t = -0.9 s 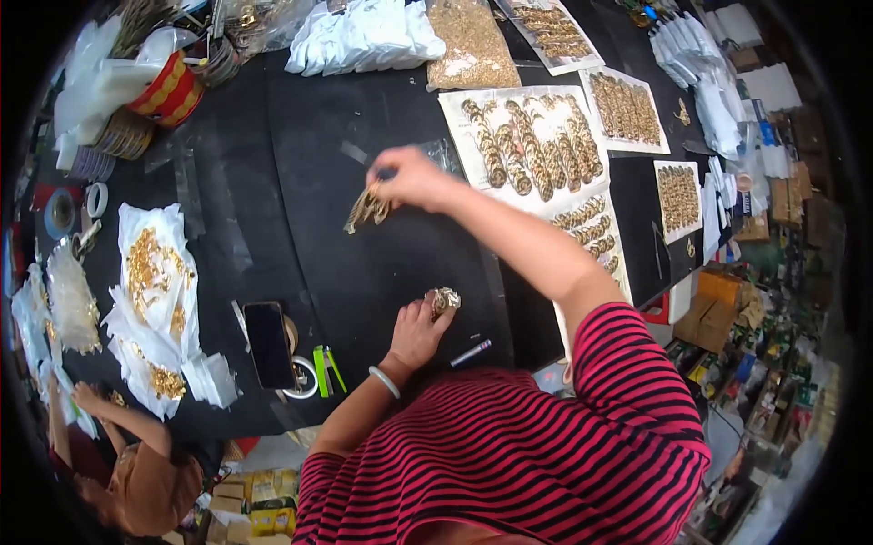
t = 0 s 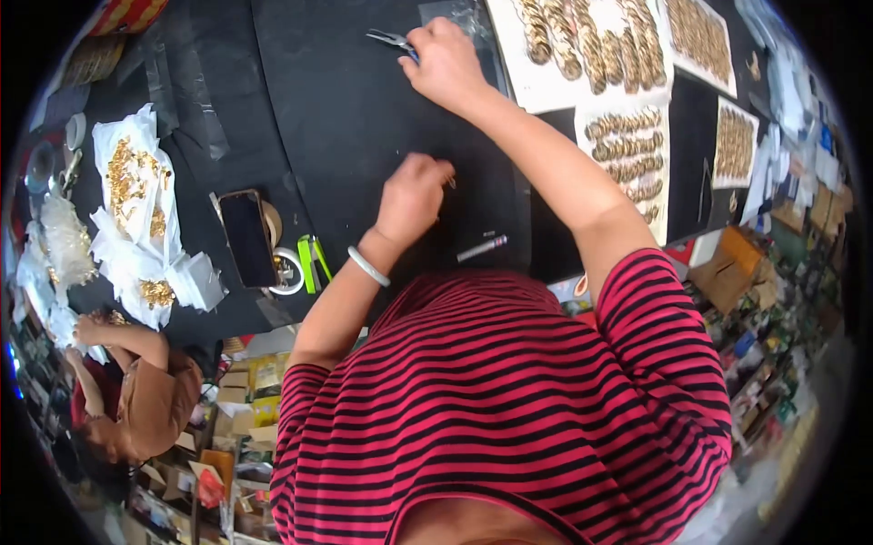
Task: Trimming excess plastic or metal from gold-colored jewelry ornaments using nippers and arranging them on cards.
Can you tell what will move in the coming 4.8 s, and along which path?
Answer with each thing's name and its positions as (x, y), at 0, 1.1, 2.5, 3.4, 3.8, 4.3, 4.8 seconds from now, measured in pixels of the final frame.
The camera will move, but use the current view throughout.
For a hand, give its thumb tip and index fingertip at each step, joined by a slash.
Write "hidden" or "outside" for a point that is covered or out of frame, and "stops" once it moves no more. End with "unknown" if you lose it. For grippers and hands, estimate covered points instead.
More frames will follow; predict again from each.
gold chain with round medallions: (449, 181) (492, 375) (742, 291) (766, 152) (745, 132) (751, 140) (748, 148)
blue-handled nippers: (397, 42) (615, 301) hidden hidden hidden hidden hidden
left hand: (438, 178)/(448, 166) (516, 384)/(534, 363) (751, 299)/(753, 292) (767, 145)/(762, 133) (741, 150)/(736, 140) (753, 153)/(747, 146) (741, 192)/(743, 184)
right hand: (405, 62)/(414, 40) (521, 339)/(514, 329) (724, 321)/(726, 316) (770, 163)/(767, 152) (742, 164)/(742, 158) (747, 165)/(746, 162) (742, 182)/(741, 178)

